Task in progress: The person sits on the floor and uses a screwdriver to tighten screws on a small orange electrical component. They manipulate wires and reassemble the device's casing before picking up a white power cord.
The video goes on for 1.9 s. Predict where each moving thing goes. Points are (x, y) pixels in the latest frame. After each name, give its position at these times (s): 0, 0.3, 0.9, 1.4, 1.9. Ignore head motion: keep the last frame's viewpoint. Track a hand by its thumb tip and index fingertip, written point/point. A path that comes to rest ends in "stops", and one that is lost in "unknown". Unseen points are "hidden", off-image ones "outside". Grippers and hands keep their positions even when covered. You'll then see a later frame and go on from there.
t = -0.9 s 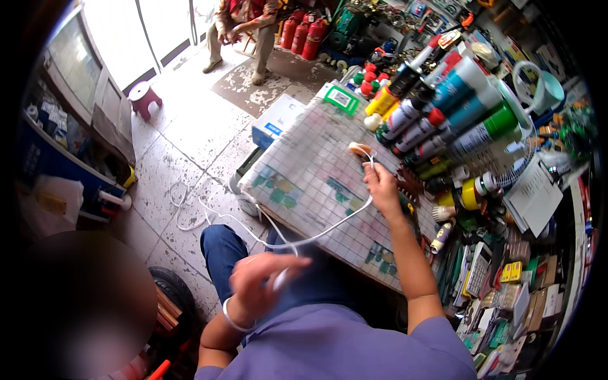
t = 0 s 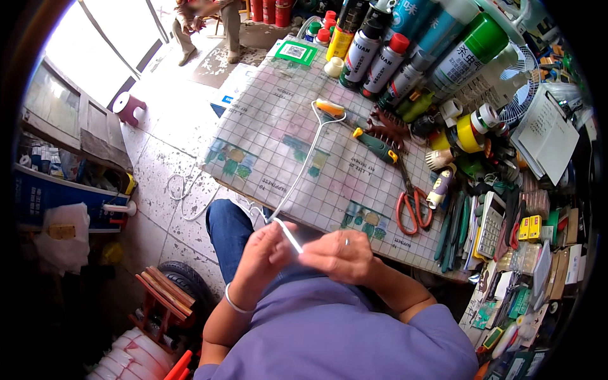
white power cord with orange plug: (277, 215) (275, 190) (270, 182) (267, 179) (265, 179)
red-handled scissors: (409, 198) (409, 198) (395, 222) (340, 256) (340, 253)
left hand: (278, 225)/(295, 230) (289, 208)/(295, 204) (277, 189)/(284, 185) stops
right hand: (313, 255)/(308, 252) (362, 232)/(370, 217) (393, 245)/(388, 239) (346, 275)/(350, 270) (342, 278)/(354, 273)

